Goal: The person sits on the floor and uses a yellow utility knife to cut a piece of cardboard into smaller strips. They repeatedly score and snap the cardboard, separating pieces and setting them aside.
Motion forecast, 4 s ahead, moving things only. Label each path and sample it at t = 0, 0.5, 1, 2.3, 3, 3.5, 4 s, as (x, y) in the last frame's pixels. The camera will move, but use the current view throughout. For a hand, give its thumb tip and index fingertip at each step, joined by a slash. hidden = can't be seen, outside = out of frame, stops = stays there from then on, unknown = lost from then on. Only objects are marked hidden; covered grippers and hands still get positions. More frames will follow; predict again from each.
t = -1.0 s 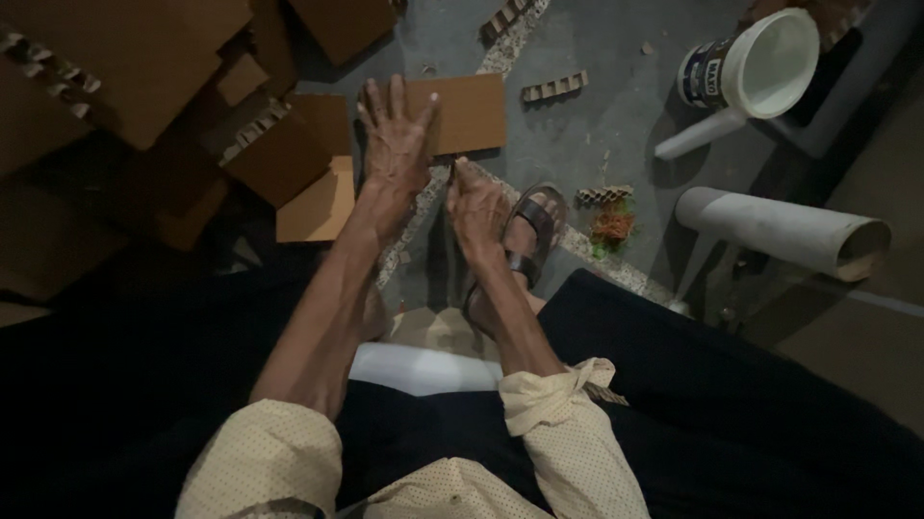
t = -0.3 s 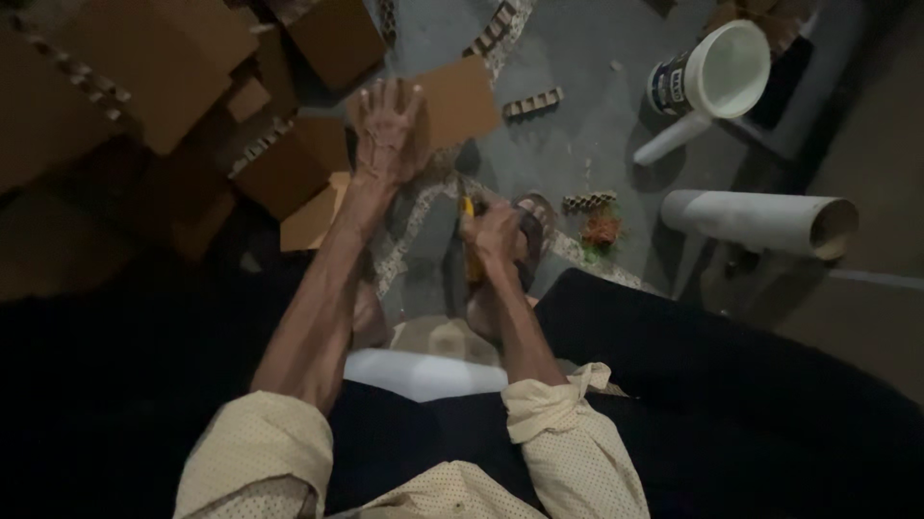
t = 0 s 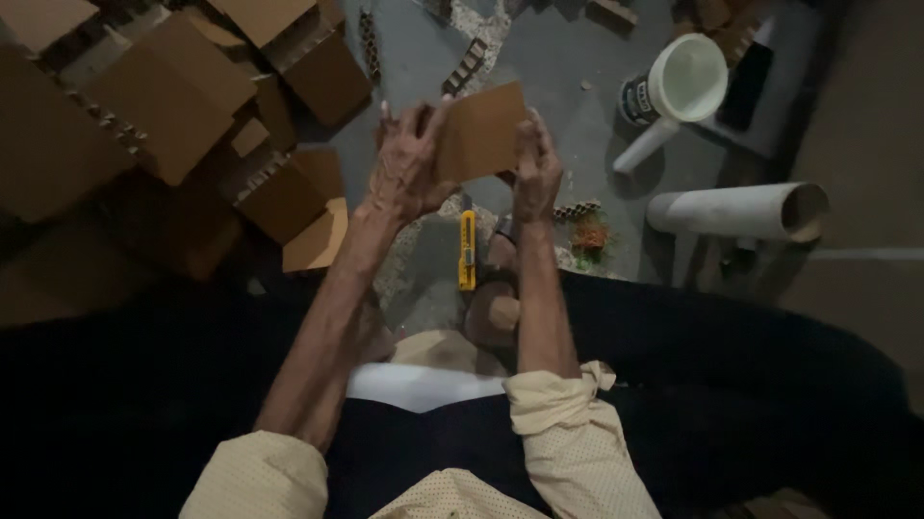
brown honeycomb cardboard piece: (459, 140) (446, 192) (437, 174) (453, 99) outside hidden hidden
yellow utility knife: (468, 249) (468, 249) (468, 249) (468, 249) (468, 249) (468, 249) (481, 282)
left hand: (456, 196)/(438, 99) (456, 172)/(445, 153) (449, 134)/(436, 127) (413, 139)/(402, 51) outside (14, 148)/outside (114, 84)/outside
right hand: (526, 136)/(521, 126) (505, 149)/(476, 143) (457, 165)/(464, 122) (555, 118)/(580, 87) (507, 144)/(507, 135) (484, 224)/(499, 230) (472, 264)/(487, 250)

